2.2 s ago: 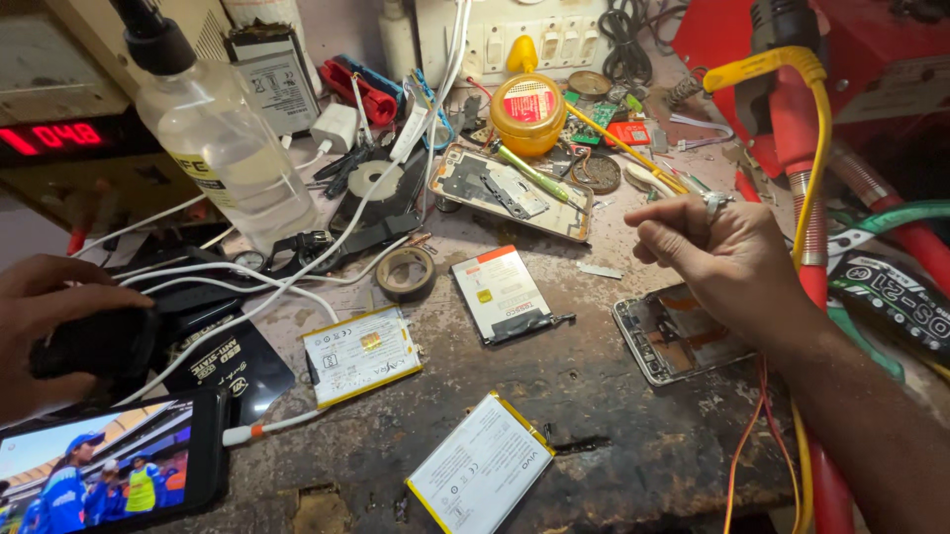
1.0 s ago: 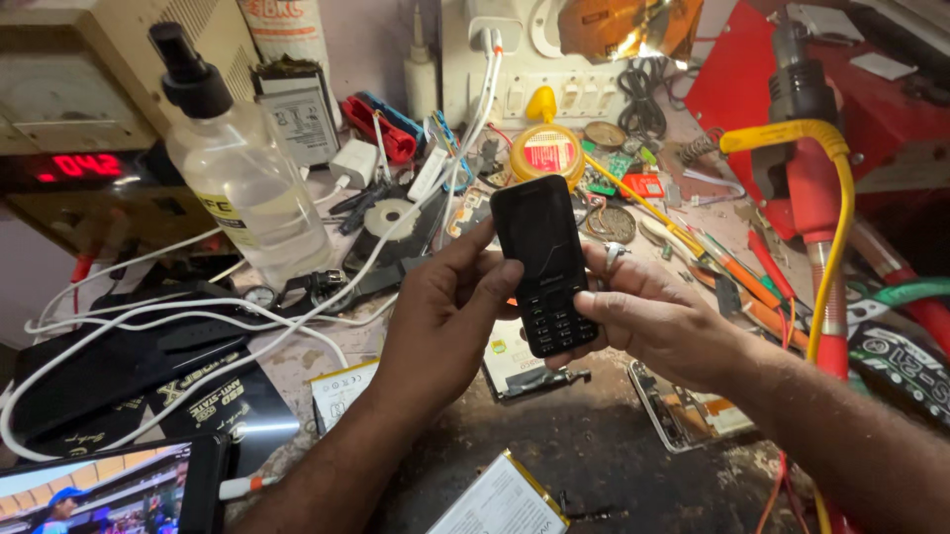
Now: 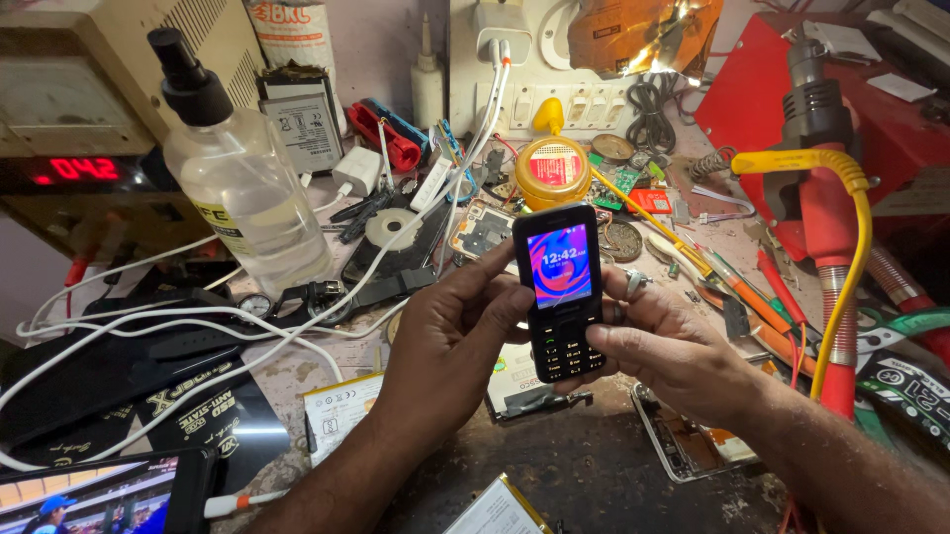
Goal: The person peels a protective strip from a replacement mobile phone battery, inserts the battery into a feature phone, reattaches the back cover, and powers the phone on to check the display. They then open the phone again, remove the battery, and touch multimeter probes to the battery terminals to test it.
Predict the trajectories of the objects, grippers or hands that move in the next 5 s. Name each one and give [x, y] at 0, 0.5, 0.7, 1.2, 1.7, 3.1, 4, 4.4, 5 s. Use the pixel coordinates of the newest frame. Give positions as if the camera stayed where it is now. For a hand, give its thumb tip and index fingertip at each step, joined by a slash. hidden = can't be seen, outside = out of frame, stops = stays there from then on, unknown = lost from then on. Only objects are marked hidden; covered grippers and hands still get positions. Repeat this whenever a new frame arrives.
black feature phone: [561, 294] [558, 290] [534, 289] [525, 288] [529, 281] [550, 305] [581, 281] [575, 320] [577, 324]
left hand: [526, 298]/[522, 241] [522, 291]/[519, 236] [581, 342]/[499, 224] [570, 339]/[517, 247] [570, 344]/[504, 248] [564, 341]/[551, 254] [525, 307]/[560, 267] [593, 380]/[572, 294] [607, 398]/[572, 290]
right hand: [597, 330]/[553, 286] [595, 334]/[557, 280] [568, 362]/[549, 290] [594, 376]/[558, 298] [577, 363]/[551, 287] [588, 365]/[583, 278] [623, 267]/[594, 258] [646, 282]/[605, 238] [654, 309]/[653, 210]

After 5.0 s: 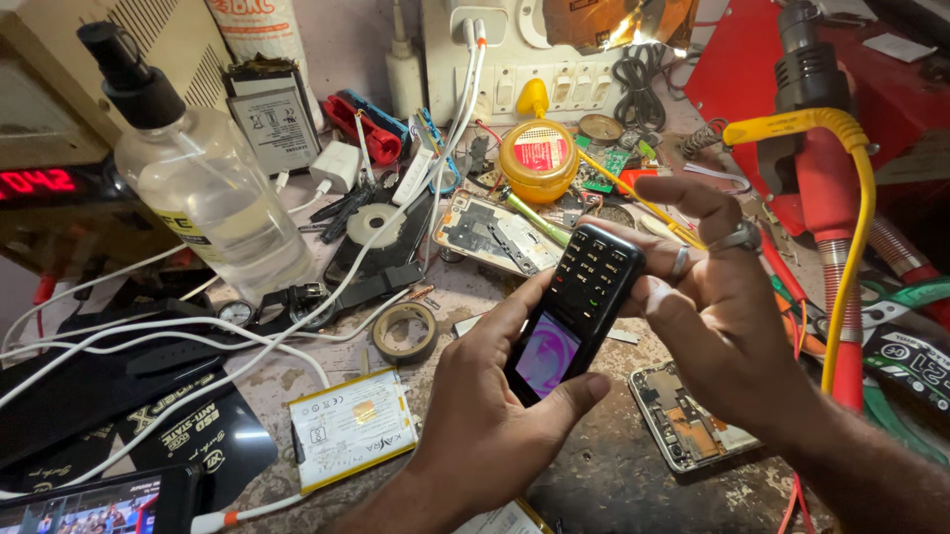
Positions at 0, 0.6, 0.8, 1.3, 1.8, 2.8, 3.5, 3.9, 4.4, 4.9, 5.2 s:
black feature phone: [572, 314] [576, 328] [566, 323] [562, 325] [561, 312] [577, 328] [498, 319] [527, 341] [551, 360] [550, 368] [562, 377]
black phone back cover: hidden hidden hidden hidden hidden hidden [626, 298] [635, 333] [635, 333] [635, 333] hidden
black phone battery with QR label: hidden hidden hidden hidden hidden hidden [500, 312] [537, 335] [607, 278] [658, 309] [662, 328]
left hand: [605, 389]/[566, 279] [606, 391]/[555, 278] [600, 381]/[552, 279] [593, 385]/[552, 287] [588, 374]/[551, 277] [573, 368]/[581, 338] [454, 275]/[533, 274] [509, 299]/[553, 288] [512, 304]/[584, 338] [525, 330]/[587, 302] [534, 334]/[597, 316]
right hand: [650, 295]/[645, 192] [645, 302]/[653, 213] [633, 281]/[621, 226] [636, 274]/[612, 253] [639, 270]/[619, 231] [587, 332]/[619, 285] [586, 312]/[618, 271] [547, 379]/[559, 313] [666, 235]/[650, 218] [641, 259]/[647, 258] [627, 288]/[592, 262]

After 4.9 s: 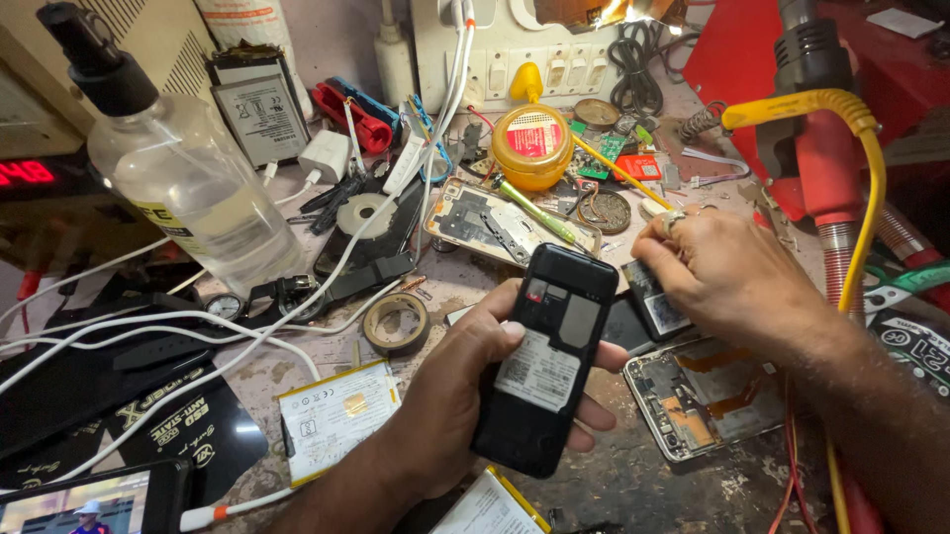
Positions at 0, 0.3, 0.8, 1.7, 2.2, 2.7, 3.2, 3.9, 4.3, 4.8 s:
black feature phone: [545, 359] [557, 367] [563, 371] [582, 366] [571, 379] [566, 382] [577, 369] [569, 352] [572, 340] [560, 326]
small red SIM card: [536, 292] [549, 298] [551, 302] [556, 309] [554, 311] [553, 313] [551, 315] [546, 304] [557, 300] [541, 297]
left hand: [519, 320]/[583, 292] [528, 325]/[592, 306] [539, 324]/[582, 332] [571, 354]/[601, 307] [544, 328]/[594, 335] [546, 332]/[588, 338] [560, 338]/[594, 309] [547, 320]/[575, 318] [550, 320]/[571, 319] [535, 310]/[550, 320]
right hand: [639, 247]/[645, 247] [623, 277]/[588, 251] [610, 325]/[587, 276] [624, 299]/[609, 252] [606, 363]/[596, 281] [602, 379]/[593, 293] [613, 328]/[609, 263] [606, 329]/[611, 261] [619, 327]/[638, 262] [567, 301]/[532, 279]

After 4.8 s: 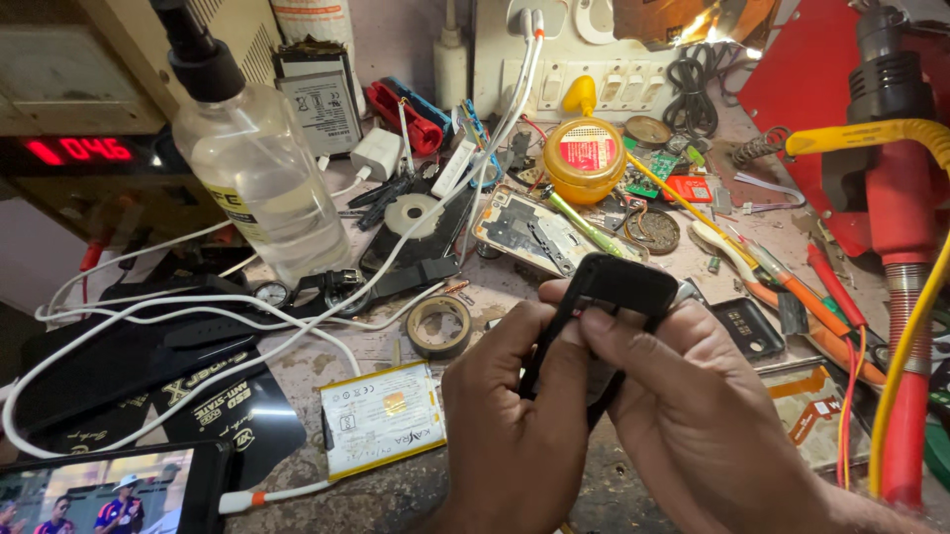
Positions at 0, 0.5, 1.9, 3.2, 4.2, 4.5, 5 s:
black feature phone: [598, 341] [605, 355] [571, 343] [576, 353] [581, 354] [570, 353] [519, 322]
small red SIM card: [580, 310] hidden hidden [559, 336] [596, 332] [587, 326] hidden
left hand: [575, 324]/[587, 334] [583, 340]/[594, 336] [538, 340]/[569, 264] [541, 324]/[577, 279] [578, 314]/[595, 334] [570, 315]/[589, 336] [537, 343]/[498, 218]
right hand: [607, 317]/[571, 291] [615, 331]/[579, 304] [573, 333]/[574, 278] [567, 361]/[585, 336] [593, 342]/[626, 322] [585, 346]/[597, 308] [638, 320]/[644, 316]

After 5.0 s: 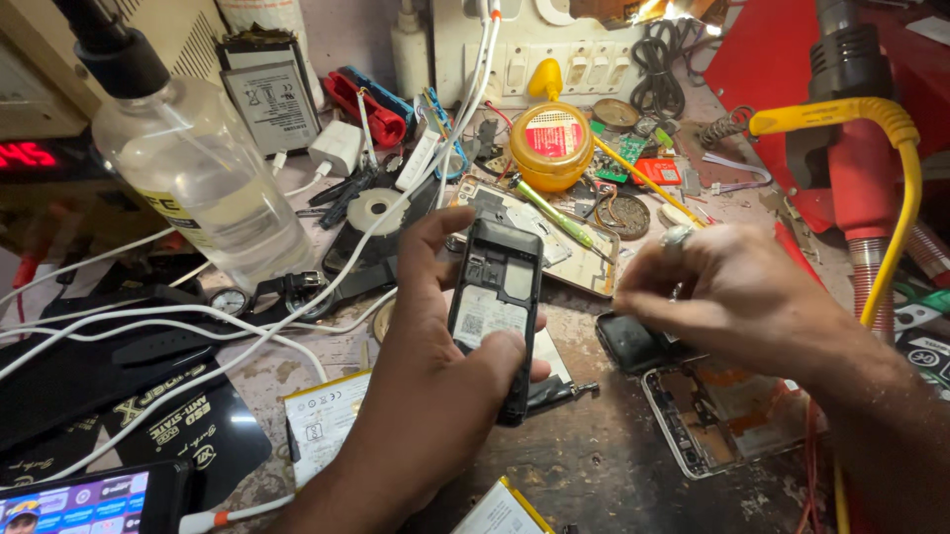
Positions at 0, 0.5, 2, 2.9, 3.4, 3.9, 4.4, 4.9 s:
black feature phone: [494, 316] [534, 349] [535, 377] [453, 394] [442, 361] [469, 357] [476, 351] [475, 345]
left hand: [513, 336]/[468, 211] [530, 360]/[532, 298] [543, 455]/[496, 347] [496, 444]/[407, 307] [436, 378]/[341, 260] [430, 349]/[366, 261] [439, 354]/[375, 254] [448, 355]/[372, 238]
right hand: [615, 307]/[622, 302] [632, 258]/[590, 263] [605, 342]/[564, 321] [524, 467]/[491, 345] [535, 479]/[517, 365] [542, 470]/[554, 392] [536, 473]/[557, 384] [535, 463]/[557, 379]

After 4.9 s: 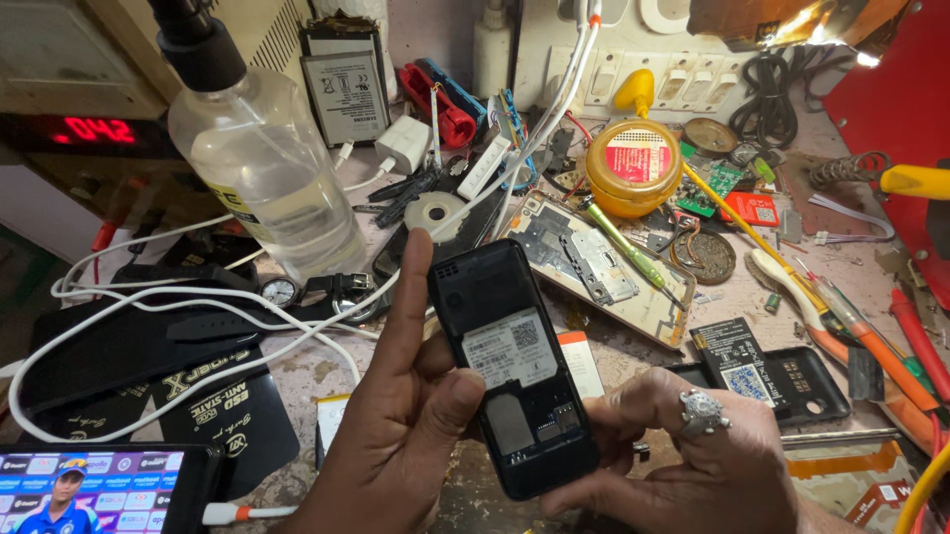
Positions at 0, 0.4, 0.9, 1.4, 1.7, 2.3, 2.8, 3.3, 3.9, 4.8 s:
left hand: [483, 378]/[423, 242] [484, 379]/[428, 246] [488, 384]/[426, 242] [486, 385]/[430, 245] [487, 386]/[431, 244] [484, 377]/[435, 245] [482, 374]/[438, 256] [483, 374]/[436, 250] [486, 380]/[443, 249] [486, 386]/[430, 244]
right hand: [558, 501]/[594, 416] [557, 501]/[594, 421] [559, 500]/[598, 419] [561, 501]/[600, 420] [561, 502]/[601, 421] [558, 507]/[598, 422] [564, 523]/[604, 424] [562, 519]/[606, 422] [559, 514]/[597, 425] [555, 485]/[601, 422]

